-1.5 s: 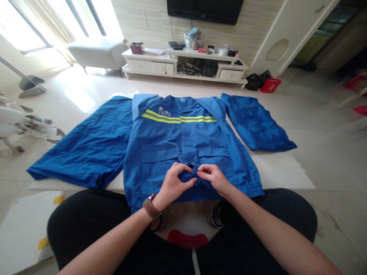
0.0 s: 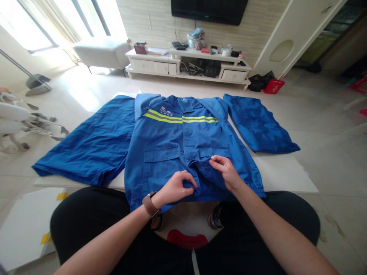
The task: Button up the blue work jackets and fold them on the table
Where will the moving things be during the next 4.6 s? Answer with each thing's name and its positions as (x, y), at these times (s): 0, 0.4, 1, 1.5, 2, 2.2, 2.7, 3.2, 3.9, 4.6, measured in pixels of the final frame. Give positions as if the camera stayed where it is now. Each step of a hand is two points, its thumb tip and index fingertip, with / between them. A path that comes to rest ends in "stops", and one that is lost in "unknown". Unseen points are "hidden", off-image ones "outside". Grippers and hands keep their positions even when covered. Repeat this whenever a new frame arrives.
left hand: (191, 189)/(198, 189) (197, 200)/(202, 197) (193, 181)/(196, 179) (192, 165)/(189, 169) (189, 170)/(186, 177) (189, 172)/(187, 179) (196, 179)/(189, 182) (191, 179)/(192, 180) (191, 176)/(191, 179) (187, 176)/(191, 176)
right hand: (209, 161)/(210, 164) (217, 154)/(218, 157) (201, 170)/(196, 165) (194, 170)/(191, 170) (194, 175)/(190, 178) (193, 178)/(192, 178) (196, 179)/(197, 185) (197, 175)/(202, 180) (193, 176)/(194, 178) (201, 167)/(195, 168)

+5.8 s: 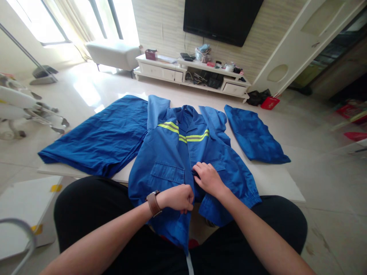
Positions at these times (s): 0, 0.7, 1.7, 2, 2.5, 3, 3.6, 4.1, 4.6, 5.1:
left hand: (189, 208)/(188, 210) (189, 178)/(188, 174) (185, 171)/(188, 172) (190, 175)/(189, 174) (188, 172)/(189, 178) (190, 176)/(190, 179) (193, 178)/(191, 181) (182, 171)/(176, 176) (186, 198)/(183, 201) (186, 207)/(183, 211)
right hand: (196, 175)/(194, 172) (194, 173)/(193, 174) (193, 174)/(194, 178) (191, 178)/(194, 177) (195, 177)/(193, 180) (197, 173)/(194, 172) (194, 173)/(192, 173) (224, 155)/(224, 159) (210, 178)/(199, 169) (194, 180)/(200, 179)

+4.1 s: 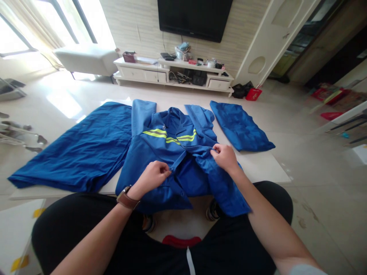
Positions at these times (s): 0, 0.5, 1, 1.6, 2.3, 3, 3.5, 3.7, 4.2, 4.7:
blue work jacket with yellow reflective stripes: (181, 161) (181, 167) stops
left hand: (171, 172)/(167, 178) (179, 198)/(176, 202) (180, 207)/(178, 211) (181, 181)/(183, 176) (181, 174)/(180, 176) (182, 173)/(180, 180) (181, 174)/(181, 179) (183, 174)/(184, 179) (172, 178)/(170, 181) (171, 160)/(174, 160)
right hand: (212, 151)/(212, 155) (200, 175)/(189, 168) (186, 179)/(192, 177) (193, 166)/(190, 167) (185, 171)/(185, 174) (187, 166)/(187, 170) (188, 171)/(189, 173) (194, 166)/(193, 165) (212, 155)/(213, 156) (205, 152)/(209, 155)

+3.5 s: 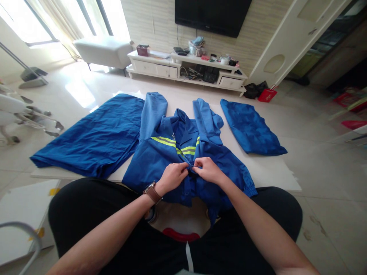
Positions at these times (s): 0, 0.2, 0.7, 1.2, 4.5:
left hand: (186, 170)/(186, 175) (188, 171)/(189, 175) (177, 173)/(175, 176) (178, 155)/(181, 156) unknown
right hand: (193, 168)/(195, 170) (200, 163)/(199, 163) (219, 155)/(220, 156) (212, 150)/(216, 154) (208, 154)/(212, 159)

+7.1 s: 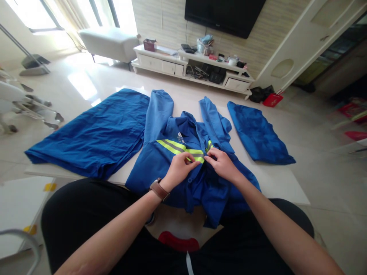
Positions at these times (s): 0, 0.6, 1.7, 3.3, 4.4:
blue work jacket with yellow reflective stripes: (194, 166) (196, 166) (194, 171) (196, 173) (195, 170)
left hand: (200, 163)/(195, 165) (198, 162)/(196, 166) (203, 166)/(196, 169) (206, 170)/(196, 172) unknown
right hand: (205, 157)/(210, 162) (208, 161)/(213, 167) (203, 161)/(206, 165) (206, 156)/(206, 155) (236, 122)/(235, 126)

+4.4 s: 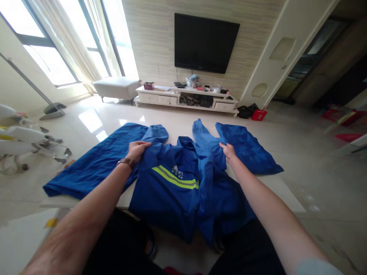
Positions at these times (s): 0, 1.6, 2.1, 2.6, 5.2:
blue work jacket with yellow reflective stripes: (190, 187) (191, 196) (191, 206) (187, 154) (182, 169)
right hand: (218, 141)/(220, 144) (299, 190)/(306, 193) unknown

